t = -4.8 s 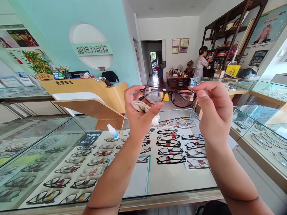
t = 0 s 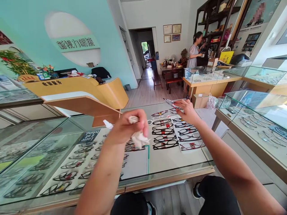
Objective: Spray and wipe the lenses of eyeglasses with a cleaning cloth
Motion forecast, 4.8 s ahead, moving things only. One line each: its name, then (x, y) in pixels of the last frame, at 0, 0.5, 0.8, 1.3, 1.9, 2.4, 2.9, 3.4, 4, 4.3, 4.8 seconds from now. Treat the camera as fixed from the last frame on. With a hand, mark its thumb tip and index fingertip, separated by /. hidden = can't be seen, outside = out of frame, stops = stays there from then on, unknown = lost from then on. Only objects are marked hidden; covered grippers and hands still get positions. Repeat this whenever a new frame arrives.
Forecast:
thin-rimmed eyeglasses: (173, 105) (153, 115) (150, 121) (154, 124) (163, 121) (165, 120) (168, 114) (169, 114) (167, 117) stops
beige cleaning cloth: (139, 135) (149, 142) (149, 144) (147, 145) (146, 136) (140, 134) (145, 139) (144, 142) (144, 137) stops
left hand: (147, 122)/(142, 125) (154, 119)/(151, 126) (155, 123)/(154, 126) (155, 123)/(154, 127) (155, 122)/(152, 124) (134, 114)/(143, 113) (142, 127)/(141, 127) (142, 135)/(141, 133) (146, 122)/(145, 126) (139, 117)/(144, 113) (147, 121)/(147, 118)
right hand: (176, 110)/(173, 106) (164, 126)/(156, 115) (162, 129)/(153, 119) (163, 129)/(153, 123) (164, 120)/(166, 122) (167, 120)/(168, 121) (170, 114)/(171, 116) (170, 114)/(170, 115) (169, 117)/(169, 118) stops

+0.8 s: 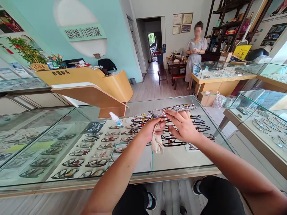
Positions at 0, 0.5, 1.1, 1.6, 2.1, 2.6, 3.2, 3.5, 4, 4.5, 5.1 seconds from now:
thin-rimmed eyeglasses: (159, 115) (163, 120) (173, 117) (176, 116) (180, 110) (181, 110) (179, 113) (176, 115) (178, 114) (178, 114) (188, 105)
beige cleaning cloth: (157, 140) (156, 141) (154, 131) (148, 129) (153, 135) (153, 137) (153, 133) (152, 131) (153, 132) (156, 133) (155, 131)
left hand: (164, 118)/(163, 121) (165, 118)/(163, 122) (165, 117)/(161, 120) (143, 107)/(152, 107) (151, 122)/(149, 122) (152, 131)/(149, 128) (156, 116)/(154, 121) (148, 111)/(153, 106) (156, 115)/(156, 112) (163, 119)/(158, 118) (159, 115)/(154, 114)
right hand: (171, 126)/(163, 114) (172, 126)/(162, 118) (175, 116)/(176, 118) (178, 117)/(179, 118) (183, 110)/(183, 112) (183, 110)/(182, 111) (181, 113)/(181, 115) (178, 115)/(178, 116) (181, 114)/(180, 116) (180, 114)/(179, 117) (190, 106)/(190, 107)

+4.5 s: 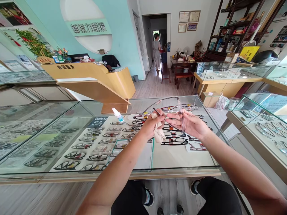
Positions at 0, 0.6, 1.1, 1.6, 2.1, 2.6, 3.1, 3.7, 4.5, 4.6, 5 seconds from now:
thin-rimmed eyeglasses: (181, 113) (192, 105) (199, 104) (199, 100) (199, 100) (197, 101) (197, 102) (200, 100) (175, 114) (173, 116) (170, 119)
beige cleaning cloth: (158, 131) (157, 129) (153, 128) (142, 120) (139, 119) (134, 121) (136, 123) (149, 126) (154, 129) (151, 132) (155, 119)
small white spray bottle: (118, 115) (118, 115) (118, 115) (118, 115) (118, 115) (114, 114) (116, 114) (149, 106) (153, 113) (156, 115) (160, 117)
left hand: (165, 118)/(161, 116) (162, 113)/(157, 112) (153, 112)/(149, 112) (134, 98)/(132, 102) (124, 103)/(123, 105) (119, 109)/(113, 109) (120, 107)/(121, 108) (149, 103)/(152, 106) (150, 105)/(158, 117) (160, 112)/(161, 118) (165, 116)/(162, 120)
right hand: (183, 113)/(182, 116) (194, 105)/(193, 107) (202, 101)/(200, 103) (202, 100)/(201, 101) (201, 100)/(201, 102) (200, 101)/(199, 102) (199, 102)/(199, 104) (201, 103)/(201, 103) (179, 119)/(180, 120) (177, 121)/(178, 121) (174, 125)/(175, 125)

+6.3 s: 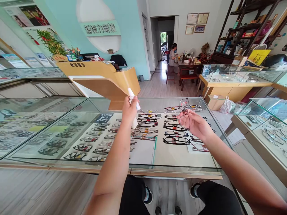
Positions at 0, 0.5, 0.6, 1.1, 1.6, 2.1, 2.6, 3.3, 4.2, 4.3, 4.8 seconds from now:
beige cleaning cloth: (135, 122) hidden hidden hidden (157, 123) (170, 126) (174, 130) (175, 130) (174, 123) (173, 124) (175, 128)
small white spray bottle: (134, 99) (132, 108) (132, 109) stops
left hand: (138, 97)/(136, 100) (136, 111)/(133, 110) (136, 112)/(133, 110) (126, 98)/(122, 101) (155, 113)/(154, 111) (175, 119)/(172, 117) (175, 116)/(172, 119) (174, 114)/(172, 117) (171, 113)/(167, 118) (172, 114)/(166, 119) (175, 117)/(173, 120)

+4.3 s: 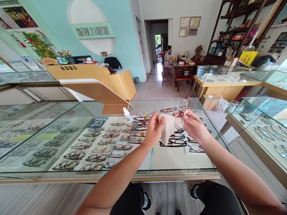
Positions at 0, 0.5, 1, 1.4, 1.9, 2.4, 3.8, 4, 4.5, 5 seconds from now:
thin-rimmed eyeglasses: (181, 113) (178, 115) (178, 115) (178, 114) (177, 115) (171, 111) (176, 116) stops
beige cleaning cloth: (168, 127) (170, 131) (172, 131) (172, 133) (174, 130) (169, 126) (172, 132) (171, 130) (171, 131) (173, 129)
left hand: (166, 116)/(161, 122) (170, 120)/(168, 123) (172, 124)/(174, 128) (178, 126)/(174, 128) (177, 128)/(176, 126) (172, 122)/(171, 121) (176, 125)/(173, 128) (177, 127)/(176, 125) (181, 131)/(178, 127) (181, 130)/(179, 127)
right hand: (184, 115)/(185, 116) (180, 117)/(181, 118) (179, 118)/(180, 119) (180, 118)/(180, 120) (180, 118)/(179, 118) (177, 121)/(177, 122) (180, 116)/(178, 118) (180, 117)/(178, 119) stops

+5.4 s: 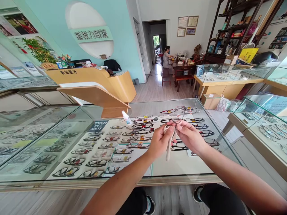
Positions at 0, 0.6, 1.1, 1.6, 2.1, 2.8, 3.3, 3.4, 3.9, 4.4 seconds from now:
thin-rimmed eyeglasses: (176, 122) (178, 121) (179, 121) (178, 120) (178, 122) (177, 122) (177, 121) (177, 120) (172, 125) (172, 128)
beige cleaning cloth: (170, 139) (173, 134) (172, 138) (172, 134) (172, 139) (170, 137) (172, 138) (171, 137) (162, 133) (165, 133)
left hand: (174, 127)/(175, 127) (181, 134)/(180, 130) (175, 128)/(179, 130) (181, 135)/(180, 130) (175, 126)/(177, 130) (179, 132)/(177, 130) (172, 125)/(174, 132) (170, 124)/(173, 131) (159, 115)/(167, 119) (166, 119)/(169, 120)
right hand: (177, 126)/(177, 130) (180, 122)/(179, 126) (180, 123)/(179, 126) (181, 123)/(180, 127) (178, 127)/(177, 127) (179, 125)/(178, 128) (178, 124)/(179, 126) (180, 123)/(180, 126) (174, 131)/(176, 134) (173, 132)/(175, 137)

